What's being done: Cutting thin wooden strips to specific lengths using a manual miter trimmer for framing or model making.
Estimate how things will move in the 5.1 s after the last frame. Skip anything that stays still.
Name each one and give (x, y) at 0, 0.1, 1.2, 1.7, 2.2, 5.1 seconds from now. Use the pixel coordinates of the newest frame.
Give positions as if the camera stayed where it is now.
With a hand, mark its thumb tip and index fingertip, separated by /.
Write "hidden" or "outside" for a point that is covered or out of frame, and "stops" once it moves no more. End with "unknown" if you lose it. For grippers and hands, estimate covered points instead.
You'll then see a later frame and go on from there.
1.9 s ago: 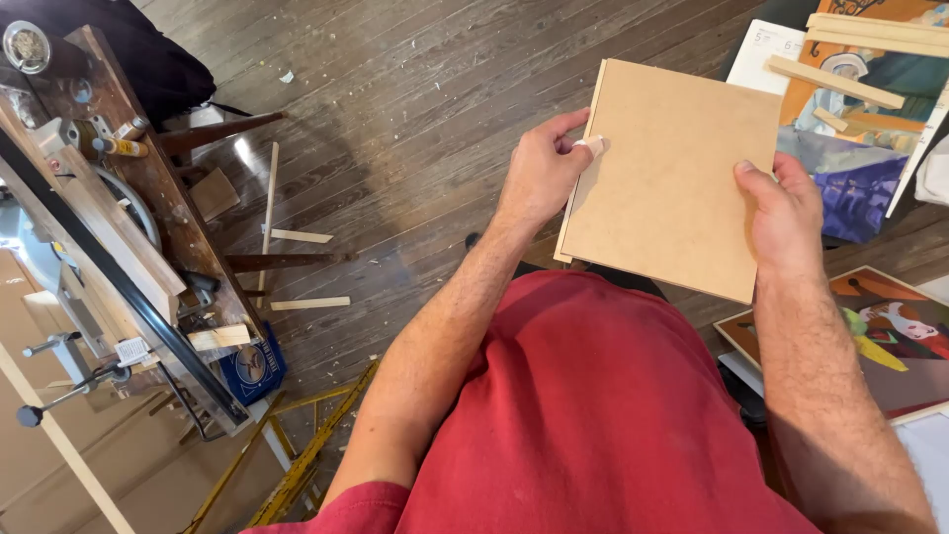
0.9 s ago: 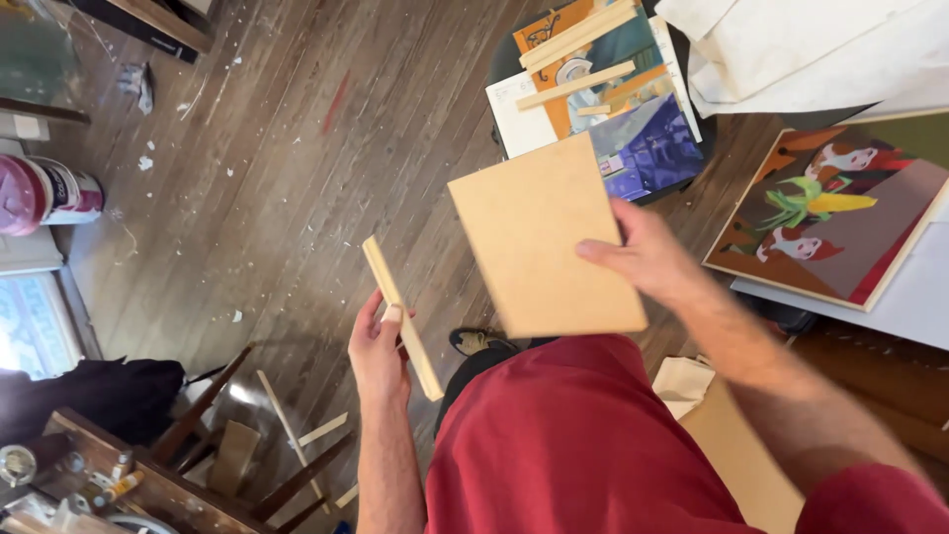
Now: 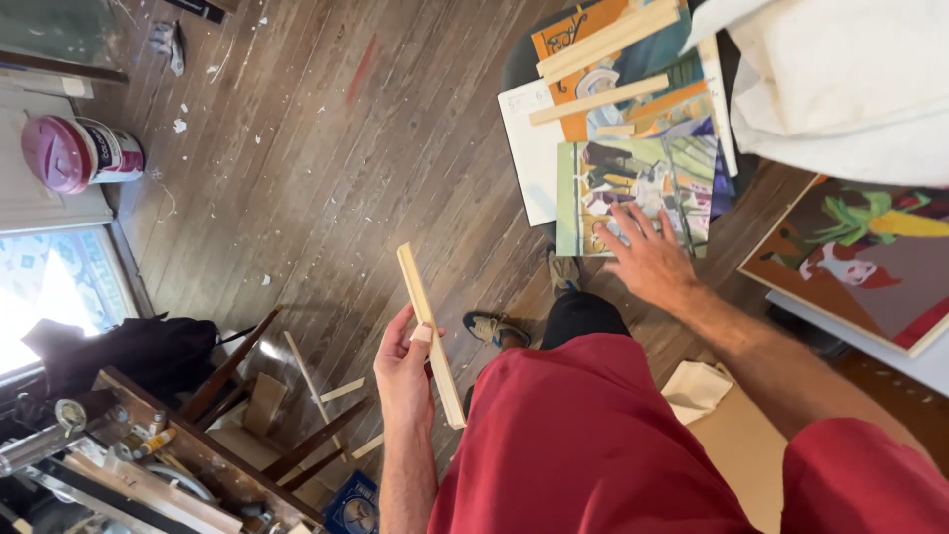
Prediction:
short wooden molding strip: (430, 337) (436, 323) (267, 227) (226, 204) outside hidden
right hand: (608, 263)/(592, 223) (601, 261)/(597, 219) (506, 151)/(509, 149) (425, 43)/(427, 40) outside outside

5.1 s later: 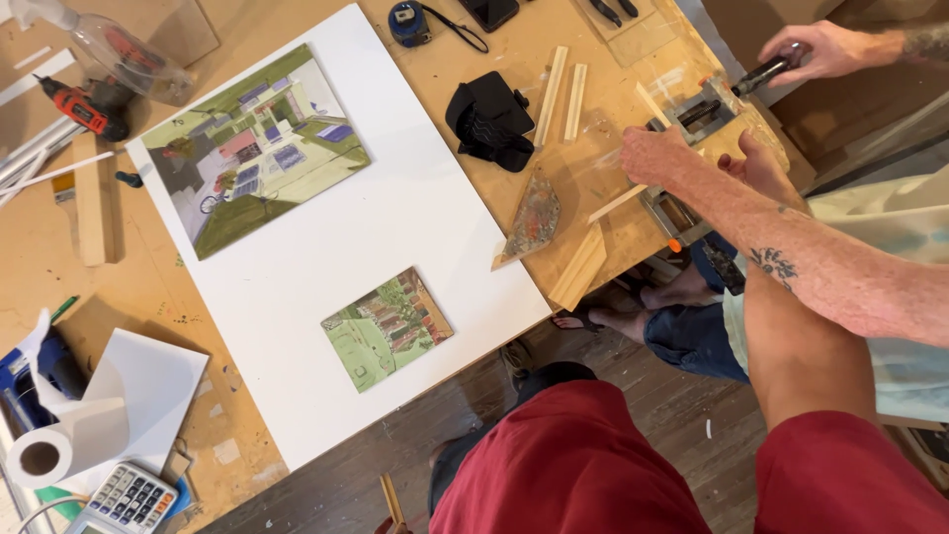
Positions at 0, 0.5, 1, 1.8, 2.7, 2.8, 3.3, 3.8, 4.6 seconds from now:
right hand: (751, 127)/(723, 155) (698, 158)/(674, 159) (648, 221)/(635, 221) (477, 435)/(513, 441) (515, 428)/(545, 449) (519, 426)/(550, 448) (533, 416)/(563, 438) (531, 412)/(561, 433) (469, 432)/(502, 450)

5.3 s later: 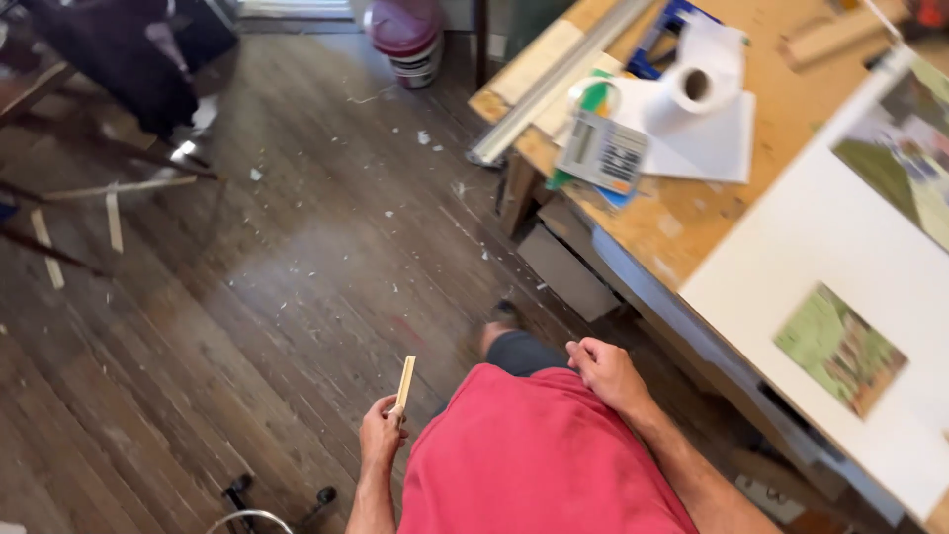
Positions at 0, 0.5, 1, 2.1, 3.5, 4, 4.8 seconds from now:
short wooden molding strip: (400, 400) (281, 390) (191, 421) outside outside outside outside
left hand: (399, 409)/(401, 398) (279, 408)/(284, 390) (190, 430)/(189, 417) outside outside outside outside
right hand: (571, 344)/(576, 371) (353, 203)/(376, 221) (31, 242)/(60, 230) outside outside outside outside

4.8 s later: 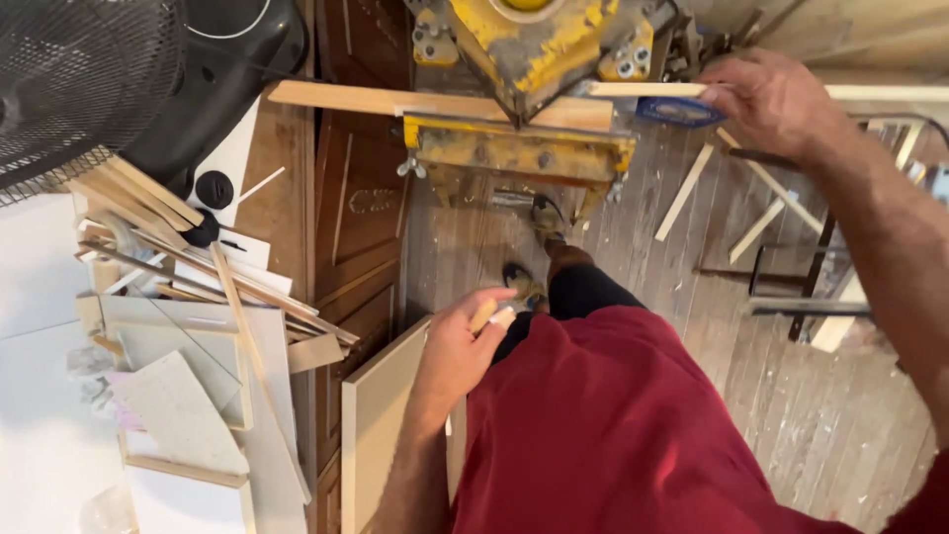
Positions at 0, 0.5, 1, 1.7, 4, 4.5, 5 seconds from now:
short wooden molding strip: (482, 316) (534, 210) (518, 202) (545, 161) (461, 380) (480, 386) (375, 404)
long wooden molding strip: (830, 93) (799, 108) (795, 107) (799, 143) (663, 234) (665, 229) (714, 205)
left hand: (504, 315)/(513, 292) (544, 211)/(564, 183) (559, 188)/(579, 151) (596, 135)/(603, 96) (504, 347)/(508, 330) (514, 343)/(517, 323) (417, 350)/(399, 340)
right hand: (708, 91)/(705, 83) (671, 98)/(675, 83) (675, 80)/(667, 83) (669, 100)/(663, 100) unknown

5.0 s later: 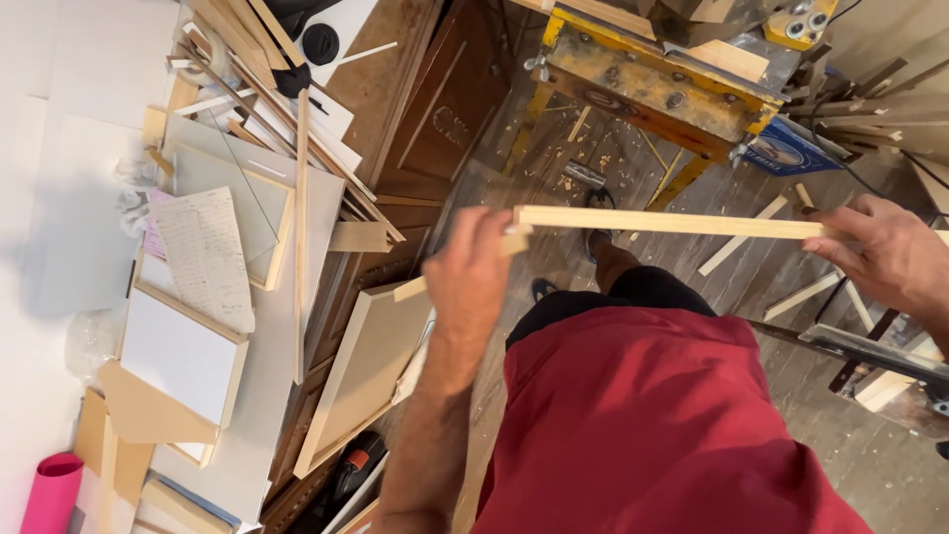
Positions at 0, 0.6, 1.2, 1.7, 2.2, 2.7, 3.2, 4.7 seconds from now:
short wooden molding strip: (460, 267) (514, 261) (464, 252) (561, 253) (596, 97) (554, 12) (551, 29) (552, 5)
long wooden molding strip: (808, 230) (793, 236) (790, 247) (764, 255) (811, 141) (855, 86) (853, 67) (859, 69)
left hand: (520, 227)/(507, 209) (526, 215)/(524, 175) (481, 241)/(488, 201) (588, 264)/(621, 235) (636, 117)/(674, 92) (592, 26)/outside (609, 21)/(619, 1) (627, 16)/outside
right hand: (811, 246)/(810, 223) (782, 225)/(817, 279) (754, 237)/(790, 275) (730, 258)/(786, 281) (783, 160)/(810, 177) (808, 63)/(828, 106) (787, 70)/(810, 106) (762, 54)/(793, 114)

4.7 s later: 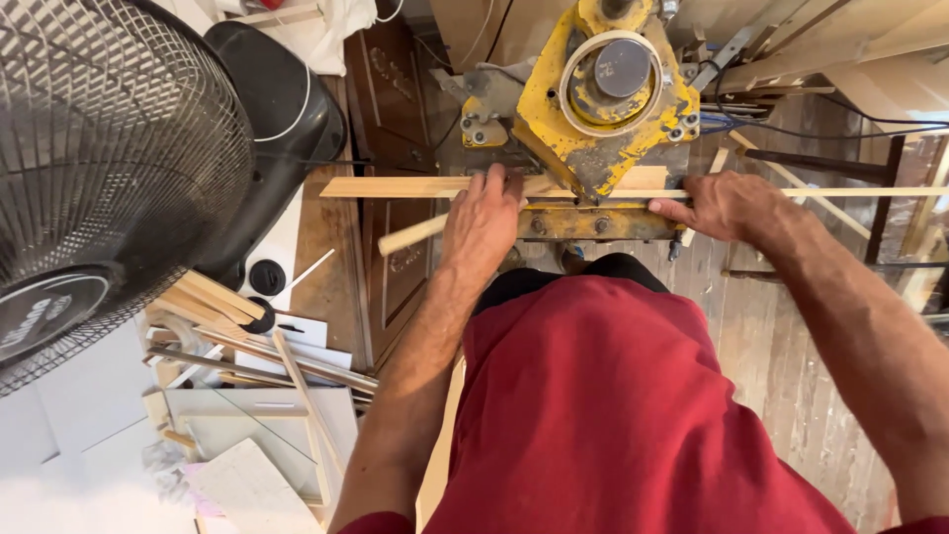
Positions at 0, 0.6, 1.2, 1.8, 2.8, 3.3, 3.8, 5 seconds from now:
short wooden molding strip: (452, 221) (464, 202) (494, 192) (513, 196) (501, 194) (502, 196) (504, 193) (506, 189)
long wooden molding strip: (734, 193) (732, 193) (710, 193) (710, 197) (705, 200) (703, 199) (705, 201) (721, 198)
left hand: (520, 205)/(511, 188) (514, 202)/(517, 189) (550, 200)/(559, 194) (572, 199)/(576, 193) (426, 209)/(431, 191) (428, 206)/(432, 190) (527, 210)/(531, 189) (527, 198)/(531, 189)
right hand: (648, 197)/(696, 213) (640, 220)/(656, 191) (621, 218)/(621, 195) (608, 212)/(618, 192) (608, 198)/(619, 196) stops

